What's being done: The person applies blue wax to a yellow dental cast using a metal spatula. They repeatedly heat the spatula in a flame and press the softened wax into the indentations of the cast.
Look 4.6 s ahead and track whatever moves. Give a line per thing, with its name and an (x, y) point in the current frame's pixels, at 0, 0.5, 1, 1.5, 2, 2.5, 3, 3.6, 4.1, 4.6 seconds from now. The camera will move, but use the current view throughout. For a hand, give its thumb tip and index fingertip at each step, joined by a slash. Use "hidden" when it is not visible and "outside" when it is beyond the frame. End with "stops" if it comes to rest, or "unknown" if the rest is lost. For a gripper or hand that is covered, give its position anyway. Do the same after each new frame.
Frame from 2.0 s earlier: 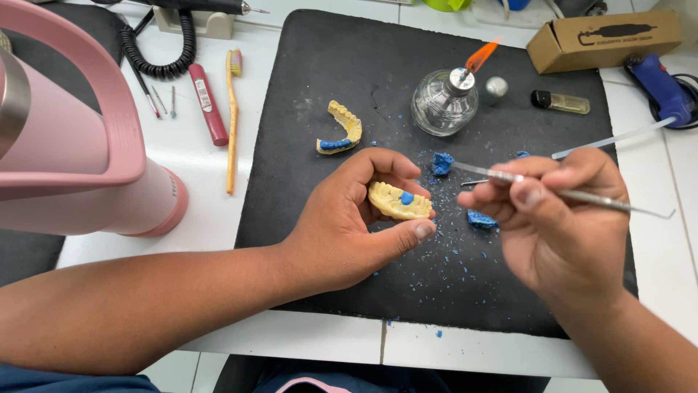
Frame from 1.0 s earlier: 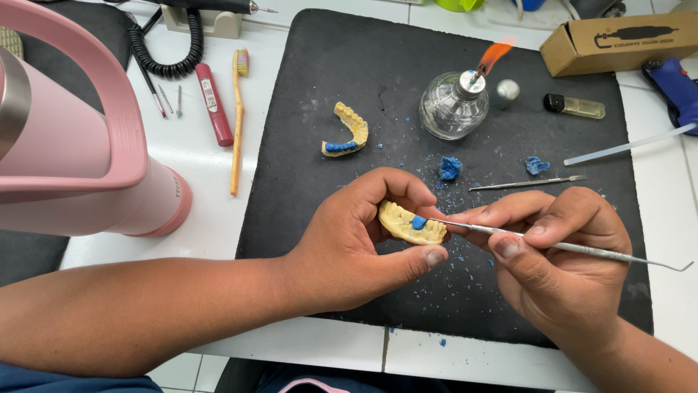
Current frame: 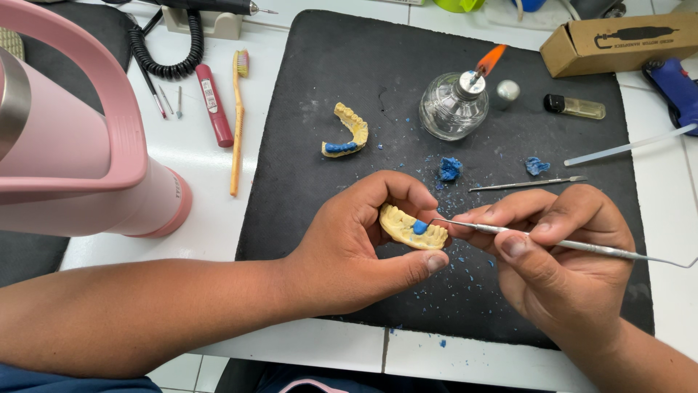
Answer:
yellow dental cast with a single blue wax tooth: (413, 228) (415, 229) (394, 194) (402, 200) (398, 202) (403, 206) (410, 218) (412, 220) stops
double-ended metal wax spatula with curved tips: (563, 243) (565, 247) (562, 233) (555, 229) (599, 115) (598, 124) (557, 226) (558, 234) stops
left hand: (438, 264)/(431, 211) (439, 264)/(434, 211) (420, 221)/(409, 169) (427, 228)/(418, 174) (425, 224)/(413, 177) (429, 234)/(417, 185) (434, 251)/(429, 199) (436, 252)/(431, 203) stops
right hand: (514, 238)/(535, 241) (515, 240)/(538, 243) (485, 233)/(506, 233) (479, 236)/(501, 235) (554, 95)/(559, 84) (560, 109)/(559, 100) (515, 222)/(526, 221) (510, 228)/(521, 230) (516, 225)/(525, 227) (516, 225)/(523, 227)

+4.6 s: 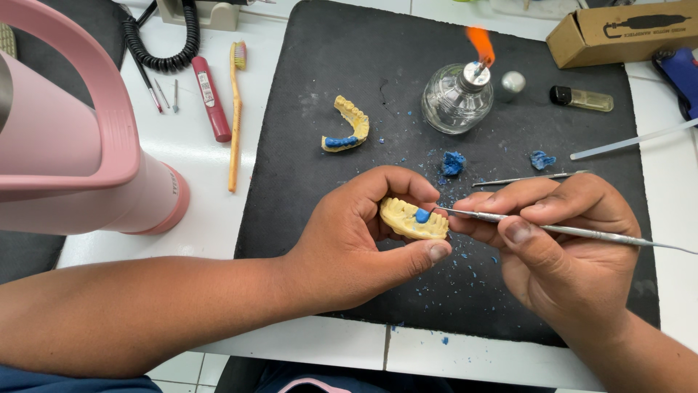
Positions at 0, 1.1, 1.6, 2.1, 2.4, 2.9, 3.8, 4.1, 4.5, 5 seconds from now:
yellow dental cast with a single blue wax tooth: (414, 219) (398, 187) (399, 194) (407, 204) (408, 210) (414, 230) (417, 234) stops
double-ended metal wax spatula with curved tips: (567, 230) (559, 226) (590, 211) (578, 114) (591, 191) (571, 253) (567, 259) stops
left hand: (440, 253)/(434, 202) (426, 211)/(414, 161) (426, 216)/(417, 170) (431, 234)/(425, 189) (432, 241)/(428, 193) (435, 267)/(443, 205) (437, 271)/(445, 210) stops
right hand: (519, 221)/(527, 222) (484, 233)/(490, 228) (524, 199)/(537, 189) (523, 90)/(527, 77) (555, 180)/(561, 169) (526, 251)/(536, 241) (519, 255)/(525, 246) (523, 252)/(529, 244) (516, 253)/(522, 246) (514, 253)/(520, 245)

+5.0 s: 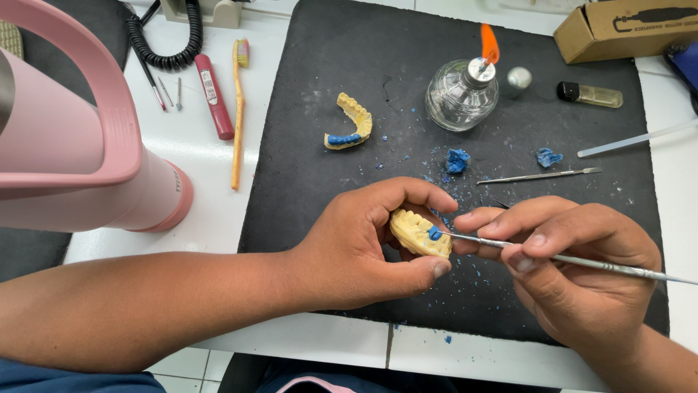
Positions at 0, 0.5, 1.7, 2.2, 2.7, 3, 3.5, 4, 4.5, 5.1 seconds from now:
yellow dental cast with a single blue wax tooth: (421, 235) (404, 197) (402, 189) (398, 187) (401, 190) (409, 200) (408, 203) (411, 215) stops
double-ended metal wax spatula with curved tips: (574, 260) (616, 201) (558, 226) (574, 205) (620, 95) (604, 95) (613, 155) (564, 250) stops
left hand: (441, 270)/(449, 211) (426, 226)/(423, 167) (425, 212)/(422, 162) (422, 209)/(418, 160) (423, 213)/(421, 166) (431, 227)/(429, 179) (431, 231)/(428, 171) (431, 247)/(436, 182) stops
right hand: (518, 252)/(524, 245) (553, 194)/(565, 178) (478, 230)/(480, 220) (499, 212)/(505, 205) (559, 68)/(568, 62) (546, 70)/(550, 63) (555, 143)/(564, 130) (515, 244)/(526, 229) (508, 250)/(518, 235) (507, 252)/(513, 234)

